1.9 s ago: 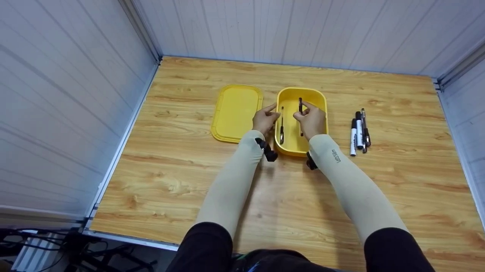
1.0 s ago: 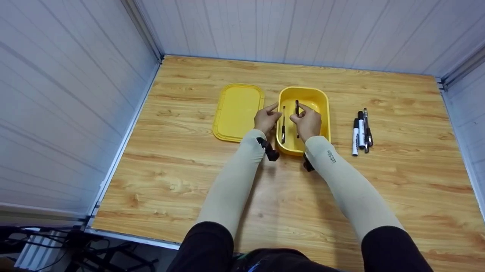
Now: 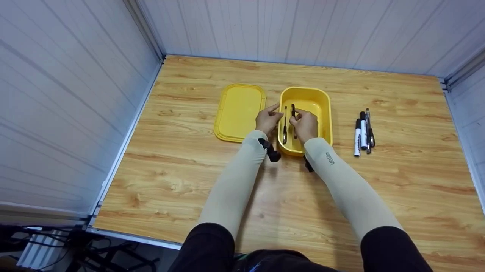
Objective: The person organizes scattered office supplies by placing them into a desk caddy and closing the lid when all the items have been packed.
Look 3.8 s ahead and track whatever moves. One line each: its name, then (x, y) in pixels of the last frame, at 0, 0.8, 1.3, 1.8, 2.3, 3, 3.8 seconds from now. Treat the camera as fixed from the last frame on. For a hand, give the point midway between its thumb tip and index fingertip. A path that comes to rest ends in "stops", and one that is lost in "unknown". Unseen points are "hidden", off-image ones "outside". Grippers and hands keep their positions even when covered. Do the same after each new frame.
right hand: (290, 112) (286, 114) (285, 115) (283, 116) stops

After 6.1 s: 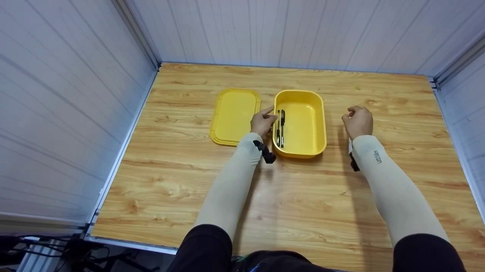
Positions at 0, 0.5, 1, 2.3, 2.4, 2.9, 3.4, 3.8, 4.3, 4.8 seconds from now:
white marker with black cap: hidden (351, 138) (351, 138) (348, 138) (348, 138) (348, 134) (347, 128) (346, 123) (342, 119) (338, 117)
right hand: (345, 111) (346, 120) (345, 123) (342, 130) (341, 129) (342, 122) (343, 115) (341, 111) (338, 106) (332, 105)

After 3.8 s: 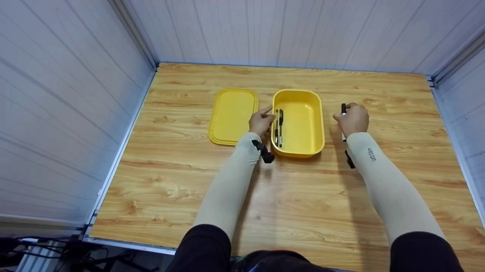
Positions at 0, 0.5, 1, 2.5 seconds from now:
white marker with black cap: (344, 122) (341, 118) (337, 116) (314, 119)
right hand: (339, 110) (336, 105) (331, 104) (308, 107)

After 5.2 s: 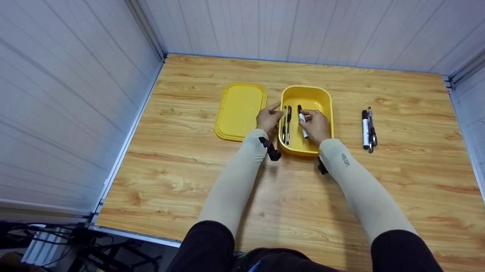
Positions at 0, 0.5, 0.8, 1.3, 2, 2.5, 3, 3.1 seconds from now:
white marker with black cap: (302, 122) (301, 123) (300, 123) (296, 126) stops

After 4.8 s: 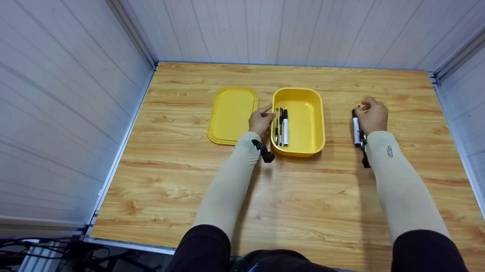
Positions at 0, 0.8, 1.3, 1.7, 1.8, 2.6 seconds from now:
white marker with black cap and black end: (356, 128) (356, 128) (354, 127) (353, 127) (355, 126) (354, 117)
right hand: (356, 104) (352, 121) (349, 123) (349, 121) (350, 118) (350, 108)

